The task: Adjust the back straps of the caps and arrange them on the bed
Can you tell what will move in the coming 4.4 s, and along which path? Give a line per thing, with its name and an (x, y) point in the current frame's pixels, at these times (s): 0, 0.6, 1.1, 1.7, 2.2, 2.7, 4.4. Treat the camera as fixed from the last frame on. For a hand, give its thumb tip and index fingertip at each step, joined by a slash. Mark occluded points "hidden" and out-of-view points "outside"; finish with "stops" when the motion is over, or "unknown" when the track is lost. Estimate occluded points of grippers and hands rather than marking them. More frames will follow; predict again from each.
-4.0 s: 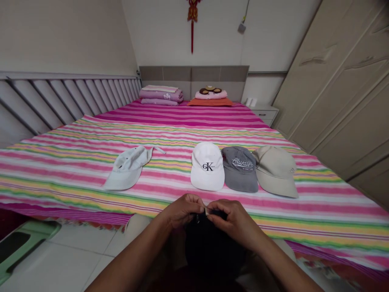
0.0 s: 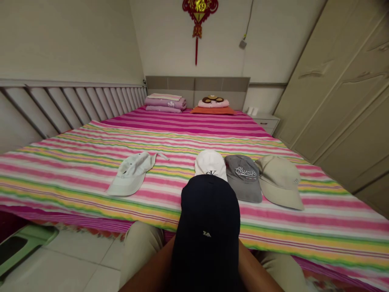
navy baseball cap: hidden (212, 225) (185, 204) (179, 164) (179, 168) hidden (177, 172)

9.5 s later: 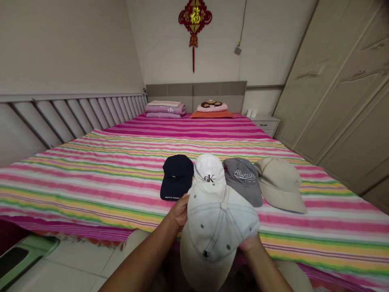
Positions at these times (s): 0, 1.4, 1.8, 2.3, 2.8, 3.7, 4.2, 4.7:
pale blue-white cap with small dark logo: (216, 230) (227, 268) (229, 268) (230, 269) (221, 266) (223, 271) stops
left hand: (195, 197)/(200, 197) (225, 218)/(228, 212) (230, 225)/(227, 216) (234, 237)/(229, 221) (215, 213)/(218, 208) (217, 220)/(218, 210) (220, 226)/(221, 216) (220, 228)/(222, 214)

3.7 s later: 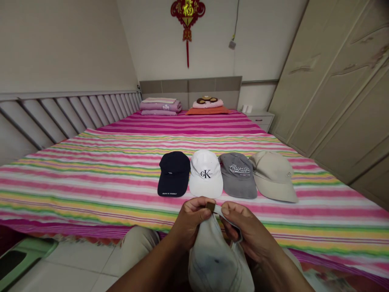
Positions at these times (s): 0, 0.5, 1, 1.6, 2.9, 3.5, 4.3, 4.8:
left hand: (212, 212)/(213, 202) (215, 217)/(216, 208) (215, 219)/(217, 206) (212, 217)/(213, 207) (213, 220)/(214, 210) (211, 218)/(211, 208) (209, 211)/(208, 209) (206, 209)/(202, 205)
right hand: (221, 207)/(226, 221) (219, 211)/(225, 220) (218, 211)/(224, 223) (216, 214)/(220, 221) (216, 214)/(220, 223) (214, 212)/(221, 222) (213, 220)/(212, 218) (217, 221)/(218, 223)

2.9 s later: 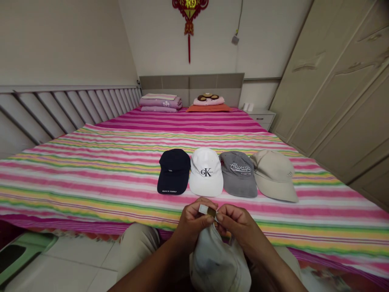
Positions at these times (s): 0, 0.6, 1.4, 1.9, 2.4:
left hand: (214, 219)/(215, 209) (212, 217)/(212, 207) (210, 210)/(209, 207) (207, 208)/(203, 204) (212, 204)/(213, 209)
right hand: (217, 213)/(221, 223) (215, 211)/(222, 221) (214, 219)/(213, 217) (218, 221)/(219, 222) (216, 217)/(218, 218)

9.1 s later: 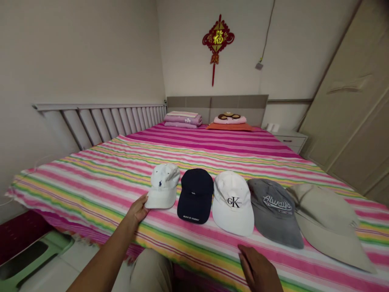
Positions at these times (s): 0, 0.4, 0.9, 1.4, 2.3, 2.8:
right hand: (242, 256)/(239, 247) (241, 256)/(238, 246) (241, 257)/(238, 247) (242, 257)/(239, 248) (199, 216)/(199, 218) (201, 211)/(198, 212)

